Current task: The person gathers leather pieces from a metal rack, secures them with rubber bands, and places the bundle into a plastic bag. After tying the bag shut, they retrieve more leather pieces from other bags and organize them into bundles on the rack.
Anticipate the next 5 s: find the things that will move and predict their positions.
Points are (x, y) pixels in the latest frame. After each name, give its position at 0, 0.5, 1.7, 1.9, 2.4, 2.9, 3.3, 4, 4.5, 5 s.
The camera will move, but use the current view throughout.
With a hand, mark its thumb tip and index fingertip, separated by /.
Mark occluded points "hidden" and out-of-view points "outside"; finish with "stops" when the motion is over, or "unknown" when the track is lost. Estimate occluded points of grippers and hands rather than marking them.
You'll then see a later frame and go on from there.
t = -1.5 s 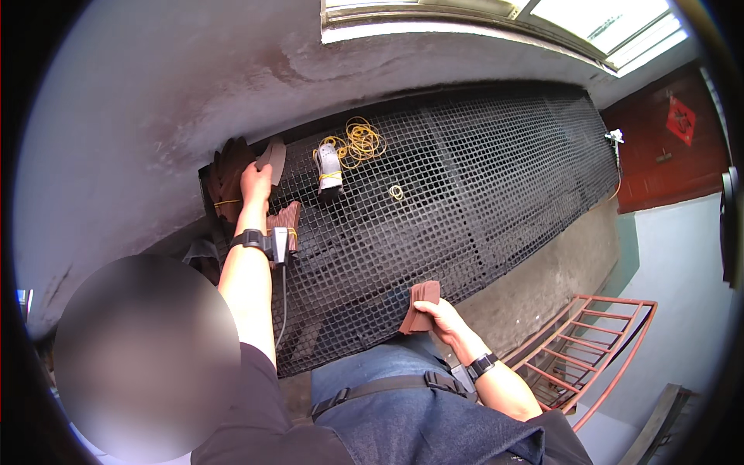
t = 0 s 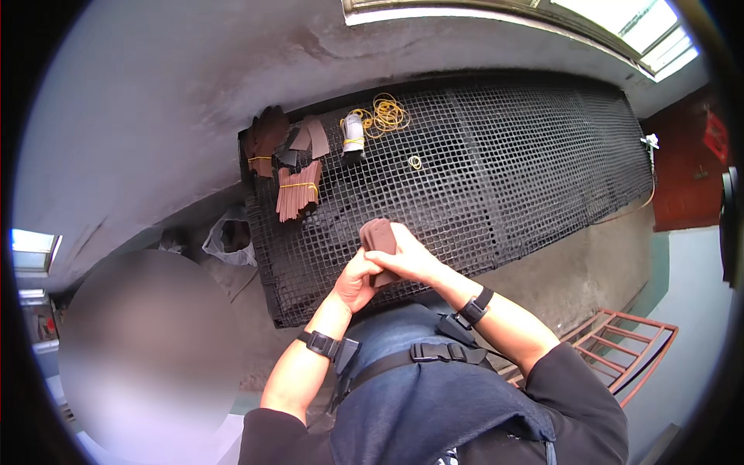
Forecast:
stack of brown leather pieces: (379, 246) (303, 311) (245, 300) (243, 302) (243, 302) (275, 266) (290, 283) (264, 309) (321, 269) (345, 288)
loose bunch of curved pinkish-brown leather pieces: (310, 137) (310, 137) (310, 137) (308, 135) (320, 127) (282, 247) hidden hidden hidden (367, 286)
small rubber-banded leather bundle: (353, 134) (353, 134) (353, 134) (353, 134) (353, 134) (353, 134) (356, 132) (320, 134) stops
left hand: (379, 266)/(387, 242) (306, 324)/(301, 288) (242, 309)/(247, 282) (240, 312)/(245, 286) (239, 312)/(244, 285) (270, 274)/(283, 249) (285, 287)/(297, 254) (261, 313)/(267, 286) (327, 274)/(326, 249) (357, 295)/(352, 275)
right hand: (369, 254)/(371, 241) (327, 188)/(331, 168) (333, 141)/(343, 140) (321, 134)/(344, 119) (329, 136)/(338, 123) (280, 238)/(287, 222) (357, 147)/(374, 138) (334, 157)/(331, 134) (320, 261)/(317, 241) (353, 291)/(348, 282)

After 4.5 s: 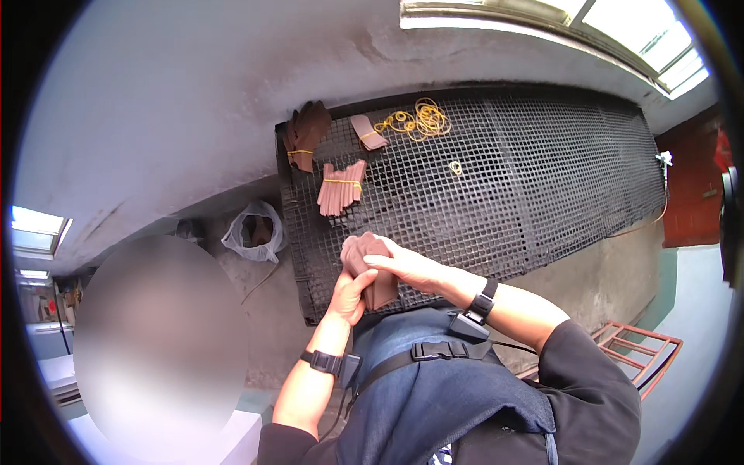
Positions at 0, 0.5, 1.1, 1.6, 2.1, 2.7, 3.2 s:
stack of brown leather pieces: (365, 267) (385, 288) (322, 326) (300, 423) (287, 407) (299, 395) (335, 364)
loose bunch of curved pinkish-brown leather pieces: hidden (410, 286) (389, 296) (332, 290) (322, 280) (414, 267) (464, 255)
left hand: (372, 272)/(368, 248) (397, 295)/(391, 276) (327, 337)/(325, 314) (302, 424)/(302, 416) (288, 411)/(288, 402) (304, 399)/(299, 388) (346, 364)/(336, 350)
right hand: (369, 260)/(361, 240) (396, 291)/(388, 282) (377, 287)/(377, 277) (334, 278)/(337, 266) (329, 283)/(331, 273) (453, 249)/(459, 220) (527, 219)/(538, 195)

